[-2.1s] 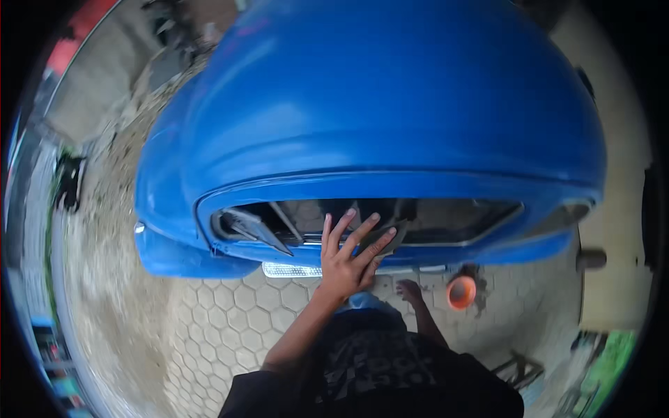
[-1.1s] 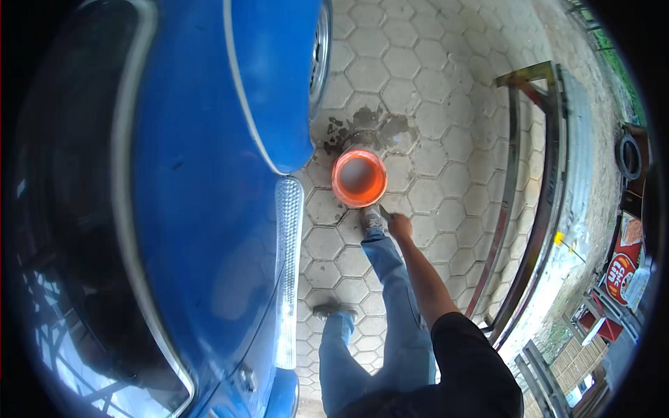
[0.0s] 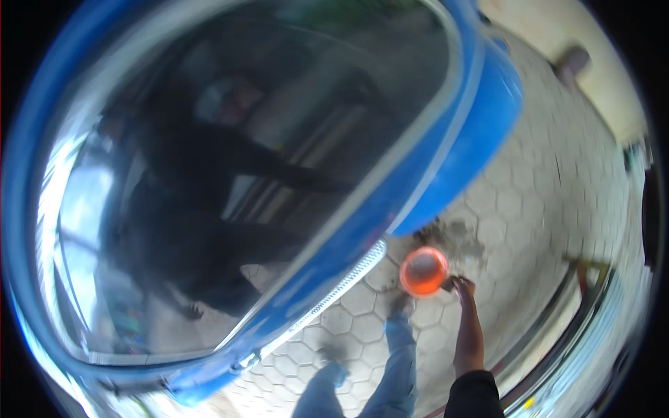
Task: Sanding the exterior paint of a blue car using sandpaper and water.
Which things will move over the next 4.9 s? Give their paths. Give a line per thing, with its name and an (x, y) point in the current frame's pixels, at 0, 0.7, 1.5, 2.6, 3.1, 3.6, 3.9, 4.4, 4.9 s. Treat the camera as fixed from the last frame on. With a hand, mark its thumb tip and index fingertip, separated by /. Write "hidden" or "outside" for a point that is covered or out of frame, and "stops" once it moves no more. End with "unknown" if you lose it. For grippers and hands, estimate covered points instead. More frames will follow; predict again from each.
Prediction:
folded gray sandpaper: (448, 283) (222, 399) (99, 373) (101, 382) (105, 384) (101, 383) (101, 377) (103, 377) (101, 388)
left hand: (273, 388)/(277, 389) (258, 397)/(262, 393) (133, 410)/(134, 405) (101, 390)/(100, 387) (103, 398)/(103, 394) (104, 390)/(95, 381) (100, 380)/(93, 374) (98, 381)/(94, 377) (96, 381)/(93, 381)
right hand: (453, 277)/(456, 274) outside/(223, 394) (99, 373)/(93, 367) (106, 383)/(95, 378) (112, 390)/(105, 388) (112, 381)/(103, 382) (114, 380)/(108, 381) (120, 384)/(113, 387) (102, 386)/(95, 383)

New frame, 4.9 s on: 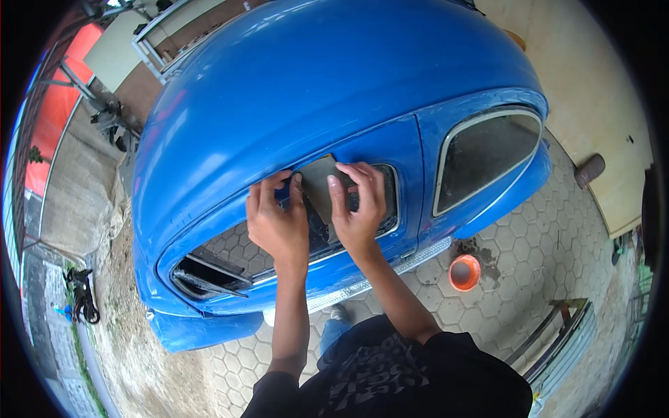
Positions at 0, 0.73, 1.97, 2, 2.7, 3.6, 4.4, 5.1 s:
folded gray sandpaper: (321, 183) (326, 170) (409, 135) (427, 127) (432, 151) (419, 142) (409, 183) (422, 195)
left hand: (297, 179)/(287, 177) (233, 192)/(229, 190) (239, 193)/(235, 196) (239, 192)/(234, 196) (227, 191)/(224, 196) (217, 193)/(215, 199) (226, 196)/(223, 200) (230, 192)/(228, 198)
right hand: (335, 179)/(342, 166) (317, 179)/(346, 157) (403, 125)/(444, 123) (408, 123)/(449, 121) (415, 157)/(449, 140) (401, 148)/(436, 131) (400, 190)/(423, 170) (418, 196)/(434, 181)

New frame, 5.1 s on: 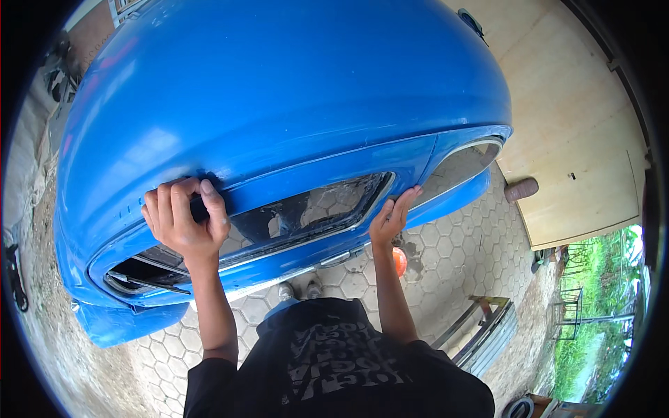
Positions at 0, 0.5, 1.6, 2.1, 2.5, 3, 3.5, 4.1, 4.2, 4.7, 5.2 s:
folded gray sandpaper: (395, 199) (398, 182) (391, 194) (384, 208) (386, 206) (396, 192) (372, 228) (351, 236) (354, 237) (344, 234) (273, 261)
left hand: (201, 178)/(196, 187) (196, 183)/(190, 190) (193, 184)/(186, 193) (196, 183)/(190, 189) (198, 182)/(194, 189) (192, 186)/(187, 192) (190, 178)/(186, 186) (181, 176)/(176, 181) (179, 213)/(171, 198) (256, 368)/(257, 368) (202, 343)/(205, 341)
right hand: (390, 199)/(410, 187) (391, 178)/(421, 166) (385, 191)/(418, 182) (379, 199)/(413, 193) (378, 200)/(411, 193) (384, 183)/(428, 178) (364, 222)/(379, 220) (342, 236)/(355, 225) (345, 240)/(357, 227) (338, 243)/(342, 226) (255, 261)/(272, 245)

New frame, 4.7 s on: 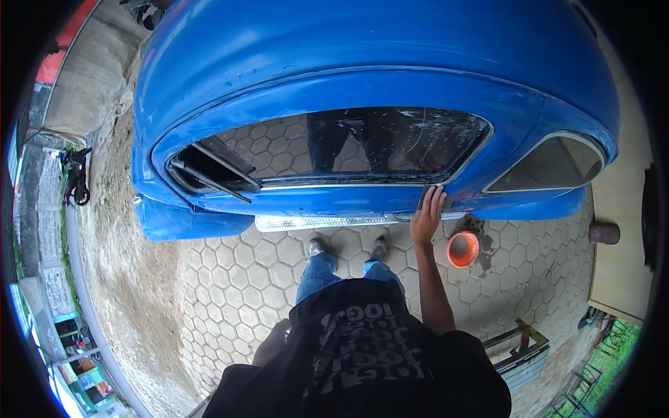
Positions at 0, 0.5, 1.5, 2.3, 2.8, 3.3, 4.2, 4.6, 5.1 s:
folded gray sandpaper: (432, 195) (351, 195) (340, 203) (345, 197) (264, 208) (230, 194) (220, 198) (215, 199) (208, 205)
left hand: (291, 298)/(292, 298) (251, 256)/(255, 256) (253, 264)/(257, 265) (234, 264)/(238, 266) (208, 216)/(213, 215) (220, 269)/(222, 271) (213, 231)/(220, 230) (212, 215)/(221, 209) (211, 241)/(220, 237)
right hand: (422, 203)/(433, 187) (333, 190)/(355, 179) (327, 201)/(350, 199) (336, 196)/(353, 200) (259, 211)/(272, 204) (233, 190)/(233, 185) (236, 188)/(226, 191) (226, 191)/(218, 193) (219, 201)/(211, 193)

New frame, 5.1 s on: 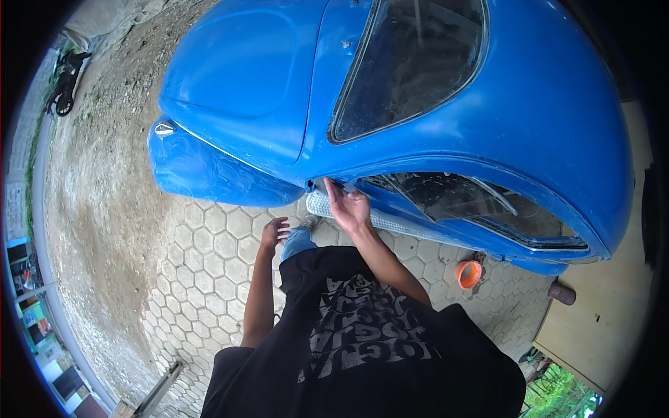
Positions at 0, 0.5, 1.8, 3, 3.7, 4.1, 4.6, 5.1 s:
folded gray sandpaper: (327, 187) (324, 189) (359, 166) (375, 154) (378, 149) (424, 141) (555, 183) (545, 169)
left hand: (279, 221)/(287, 217) (268, 255)/(273, 255) (279, 174)/(285, 169) (357, 159)/(362, 149) (374, 167)/(378, 157) (415, 154)/(424, 148) (540, 192)/(551, 192) (535, 173)/(545, 174)
right hand: (351, 190)/(335, 174) (334, 178)/(331, 175) (366, 167)/(366, 174) (382, 157)/(378, 168) (389, 174)/(396, 177) (376, 250)/(377, 250) (385, 288)/(383, 288) (384, 302)/(383, 301)

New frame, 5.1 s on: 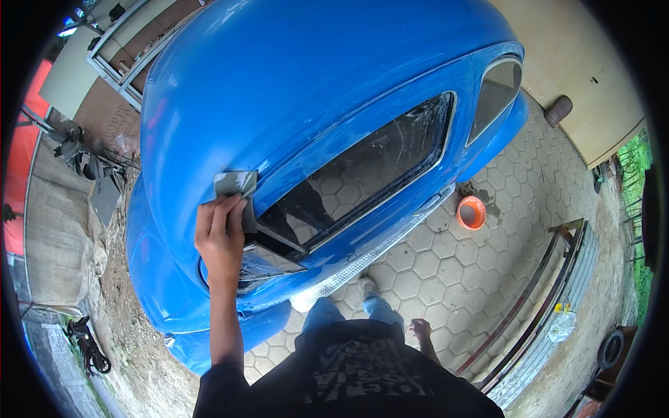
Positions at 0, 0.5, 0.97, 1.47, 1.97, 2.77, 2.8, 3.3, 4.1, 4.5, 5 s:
folded gray sandpaper: (237, 191) (277, 153) (366, 91) (429, 55) (436, 53) (489, 34) (483, 34) (495, 34) (514, 144) (485, 202) (460, 227)
left hand: (239, 205)/(236, 198) (281, 171)/(278, 165) (360, 117)/(362, 110) (427, 74)/(426, 68) (438, 66)/(439, 60) (486, 44)/(488, 42) (484, 43)/(485, 42) (496, 44)/(499, 42) (510, 139)/(511, 141) (482, 190)/(482, 199) (458, 224)/(455, 224)
right hand: (412, 320)/(411, 319) (404, 283)/(405, 282) (424, 285)/(423, 284) (461, 273)/(459, 274) (476, 234)/(474, 234) (478, 232)/(475, 233) (477, 225)/(474, 225) (490, 223)/(487, 224) (520, 169)/(514, 167) (489, 203)/(489, 206) (463, 227)/(462, 232)

